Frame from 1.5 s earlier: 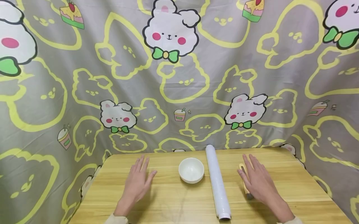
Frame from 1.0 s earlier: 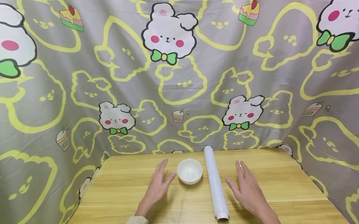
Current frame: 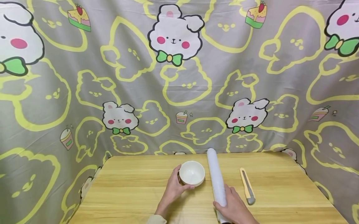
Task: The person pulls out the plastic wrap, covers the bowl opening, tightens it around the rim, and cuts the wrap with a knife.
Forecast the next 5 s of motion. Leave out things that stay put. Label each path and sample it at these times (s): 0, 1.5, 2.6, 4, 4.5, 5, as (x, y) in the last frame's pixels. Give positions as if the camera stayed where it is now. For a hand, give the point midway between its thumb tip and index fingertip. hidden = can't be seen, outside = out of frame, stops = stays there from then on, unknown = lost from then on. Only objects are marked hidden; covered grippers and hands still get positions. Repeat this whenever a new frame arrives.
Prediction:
white bowl: (192, 174) (195, 185) (201, 182) stops
roll of plastic wrap: (217, 183) (201, 168) (194, 164) (197, 161) stops
left hand: (187, 178) (190, 187) (195, 183) (189, 158) (193, 160) (193, 160)
right hand: (220, 195) (219, 176) (213, 165) (198, 159) stops

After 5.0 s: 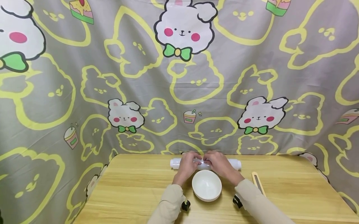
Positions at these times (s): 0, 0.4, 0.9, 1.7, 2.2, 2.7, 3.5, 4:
left hand: (201, 162) (200, 162) (200, 161) (195, 161) (194, 159) (187, 160) (185, 160) (184, 159)
right hand: (206, 162) (207, 163) (205, 161) (210, 160) (220, 162) (218, 158) (227, 161) (226, 158)

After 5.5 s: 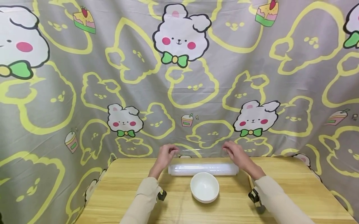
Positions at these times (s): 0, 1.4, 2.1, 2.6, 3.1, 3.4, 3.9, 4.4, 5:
left hand: (178, 152) (175, 140) (176, 137) (176, 144) (175, 163) (175, 174) (176, 194) (178, 205) (179, 210)
right hand: (224, 151) (225, 137) (227, 135) (230, 144) (234, 165) (236, 178) (239, 197) (240, 210) (239, 213)

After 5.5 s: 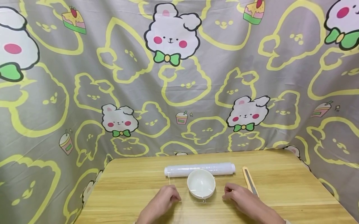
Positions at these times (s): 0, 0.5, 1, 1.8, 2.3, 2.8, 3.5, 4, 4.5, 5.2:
white bowl: (201, 184) (201, 184) (201, 184) (201, 183) (200, 183) (200, 182) (200, 182) (200, 182) (199, 183) (193, 180)
roll of plastic wrap: (200, 169) (200, 168) (200, 168) (200, 168) (200, 168) (200, 168) (200, 168) (198, 168) (199, 169) (209, 176)
left hand: (180, 202) (183, 196) (188, 190) (188, 185) (190, 184) (194, 186) (195, 190) (196, 190) (197, 190) (187, 185)
right hand: (226, 201) (221, 193) (216, 190) (215, 184) (211, 188) (214, 187) (229, 174) (222, 160) (223, 167) (224, 184)

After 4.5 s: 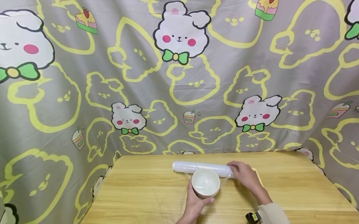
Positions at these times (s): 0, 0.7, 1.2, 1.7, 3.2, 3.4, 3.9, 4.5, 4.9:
white bowl: (206, 183) (200, 180) (197, 181) stops
roll of plastic wrap: (206, 169) (217, 176) (217, 179) (217, 183) (216, 184) (218, 185) (221, 183) stops
left hand: (204, 190) (193, 184) stops
right hand: (230, 168) (232, 185) unknown

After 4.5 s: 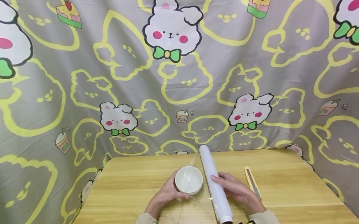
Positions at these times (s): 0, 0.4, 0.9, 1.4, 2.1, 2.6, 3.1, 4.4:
right hand: (213, 178) (215, 175) (220, 175) (221, 178) stops

